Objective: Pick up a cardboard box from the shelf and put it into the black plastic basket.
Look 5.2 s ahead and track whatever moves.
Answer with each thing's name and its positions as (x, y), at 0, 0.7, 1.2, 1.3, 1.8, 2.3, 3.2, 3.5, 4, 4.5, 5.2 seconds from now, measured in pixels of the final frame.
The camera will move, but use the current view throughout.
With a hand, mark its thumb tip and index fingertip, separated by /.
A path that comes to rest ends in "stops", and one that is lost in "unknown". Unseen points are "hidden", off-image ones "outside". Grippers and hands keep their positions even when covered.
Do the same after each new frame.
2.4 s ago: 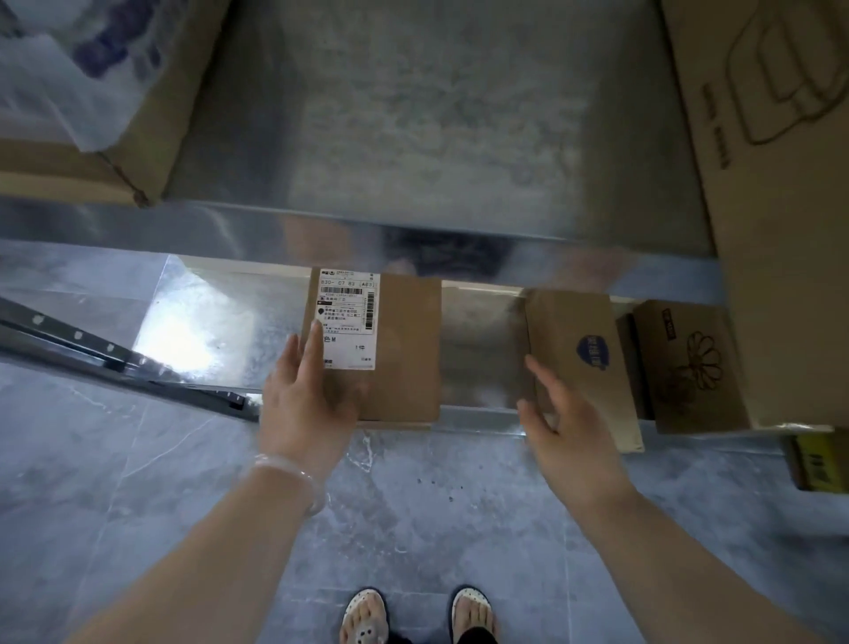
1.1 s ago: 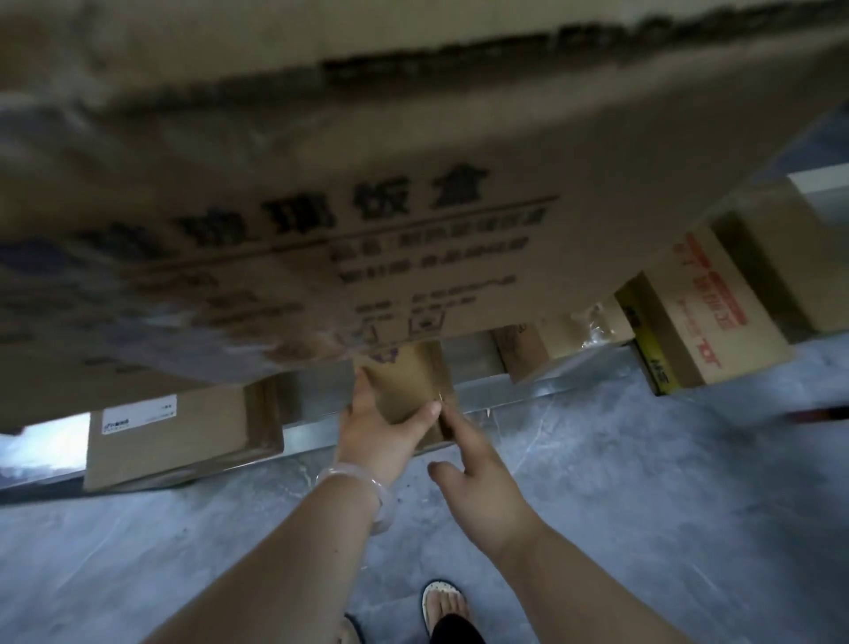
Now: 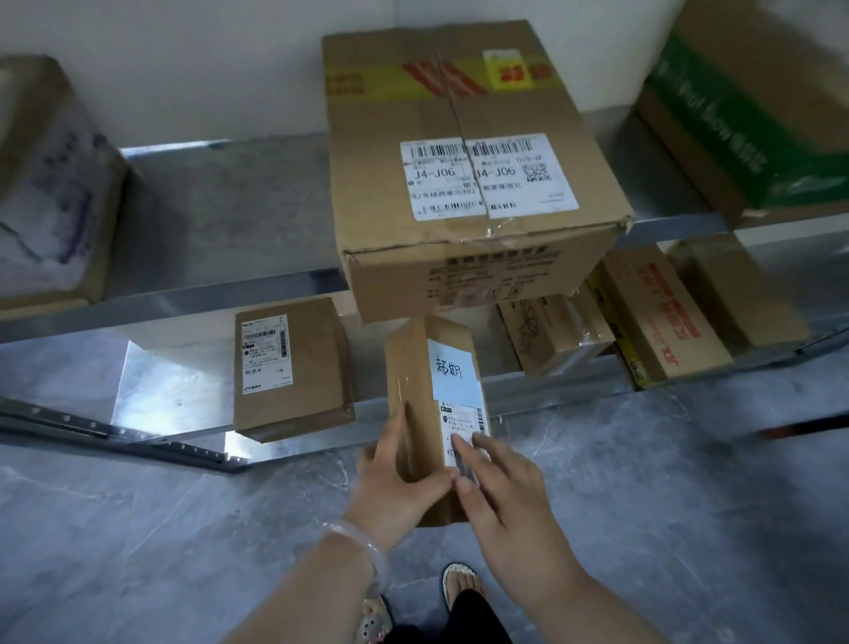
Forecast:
long cardboard box with blue note: (436, 414) (465, 540) (841, 619) outside hidden hidden hidden hidden hidden hidden hidden
left hand: (460, 472)/(408, 396) outside/(417, 485) outside/(749, 506) outside unknown
right hand: (462, 475)/(450, 434) (479, 610)/(524, 489) outside outside unknown

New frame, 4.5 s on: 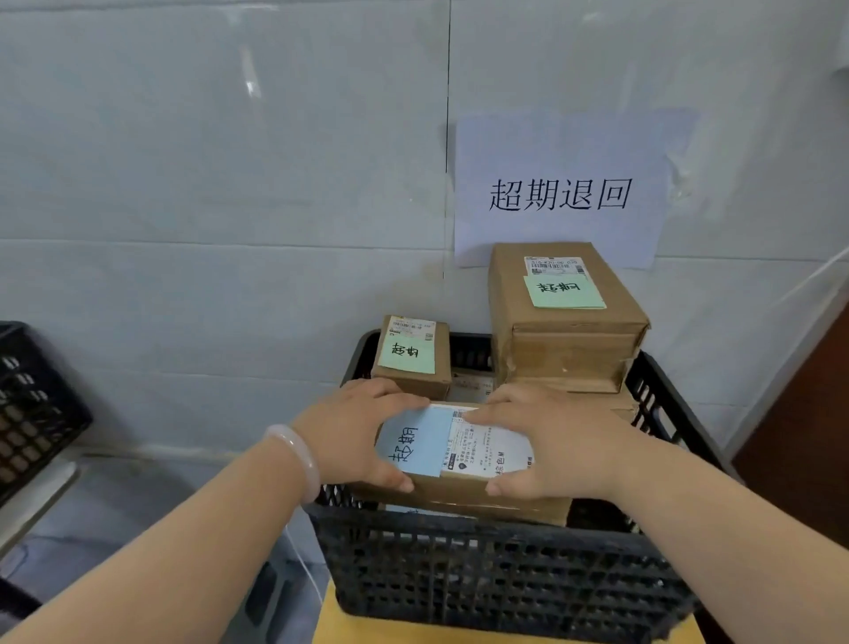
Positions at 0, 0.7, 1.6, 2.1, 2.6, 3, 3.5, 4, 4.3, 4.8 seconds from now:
long cardboard box with blue note: (464, 459) (423, 492) hidden hidden hidden hidden hidden hidden hidden hidden
left hand: (413, 480)/(427, 389) (401, 477)/(414, 412) (255, 576)/(213, 495) unknown
right hand: (485, 488)/(458, 402) (457, 513)/(425, 458) (293, 596)/(249, 493) unknown

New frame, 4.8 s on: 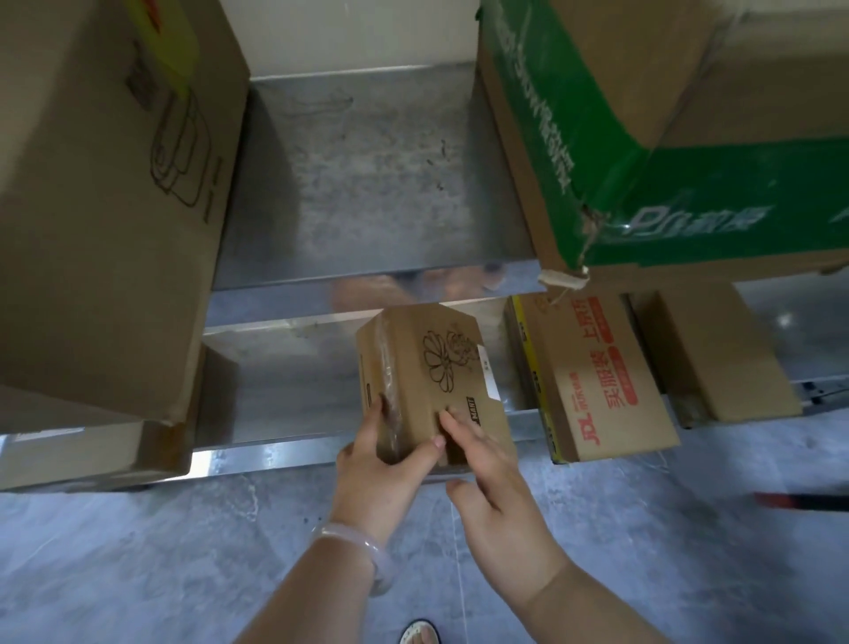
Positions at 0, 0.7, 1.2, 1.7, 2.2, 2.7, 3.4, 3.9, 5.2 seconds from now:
POP MART cardboard box with flower drawing: (432, 385) (479, 401) (475, 392) (397, 378) (389, 376) (396, 371) stops
JDL cardboard box with red print and yellow tape: (593, 376) (593, 376) (593, 376) (593, 376) (593, 376) (593, 376) (617, 365) (664, 379) hidden
left hand: (443, 440)/(390, 389) (413, 458)/(419, 433) (479, 453)/(441, 403) (406, 430)/(367, 370) (416, 400)/(373, 340) (610, 427)/(561, 370) (667, 396)/(576, 350) (701, 417)/(600, 358) unknown
right hand: (450, 472)/(436, 413) (553, 423)/(530, 410) (488, 444)/(542, 364) (402, 441)/(419, 372) (461, 415)/(478, 345) (653, 430)/(682, 378) (661, 413)/(672, 363) (736, 410)/(725, 369) unknown

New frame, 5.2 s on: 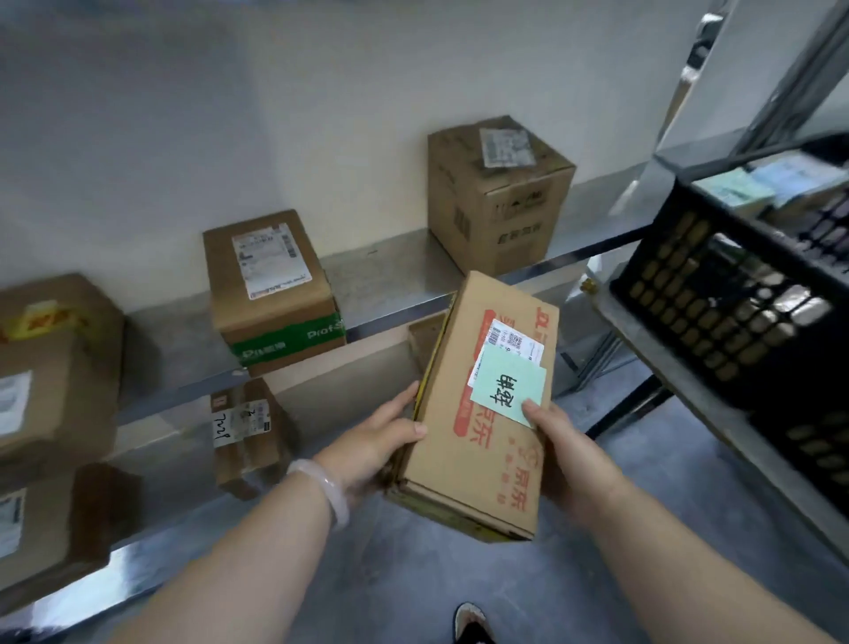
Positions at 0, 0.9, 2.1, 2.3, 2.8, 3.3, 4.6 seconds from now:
JDL cardboard box with red print and yellow tape: (480, 405) outside hidden hidden hidden hidden hidden
left hand: (427, 431)/(421, 382) outside unknown

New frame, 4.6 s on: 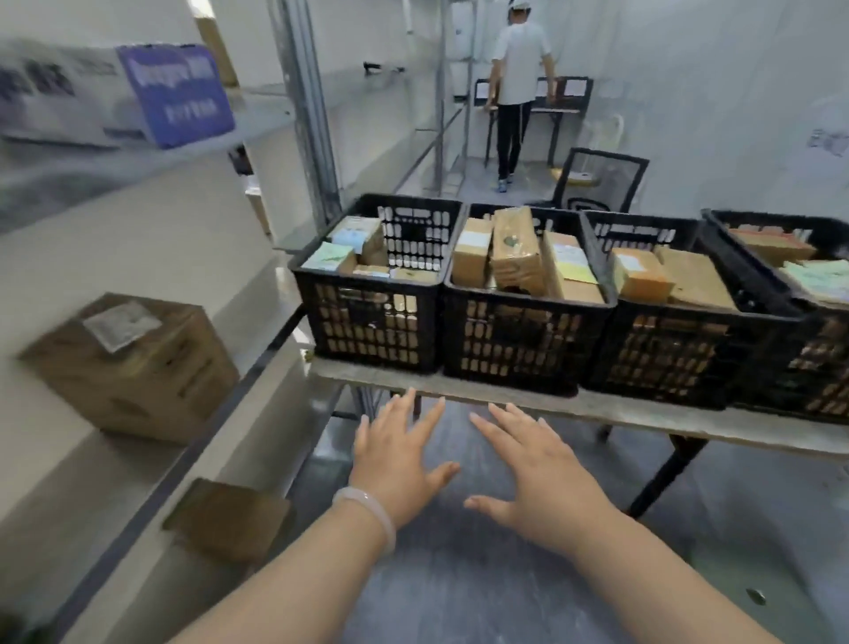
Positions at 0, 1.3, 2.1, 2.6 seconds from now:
left hand: (456, 454)/(439, 389) (276, 526)/(232, 533) (260, 524)/(225, 559) (253, 549)/(229, 542)
right hand: (461, 493)/(471, 404) (288, 511)/(275, 488) (277, 539)/(256, 513) (268, 503)/(268, 500)

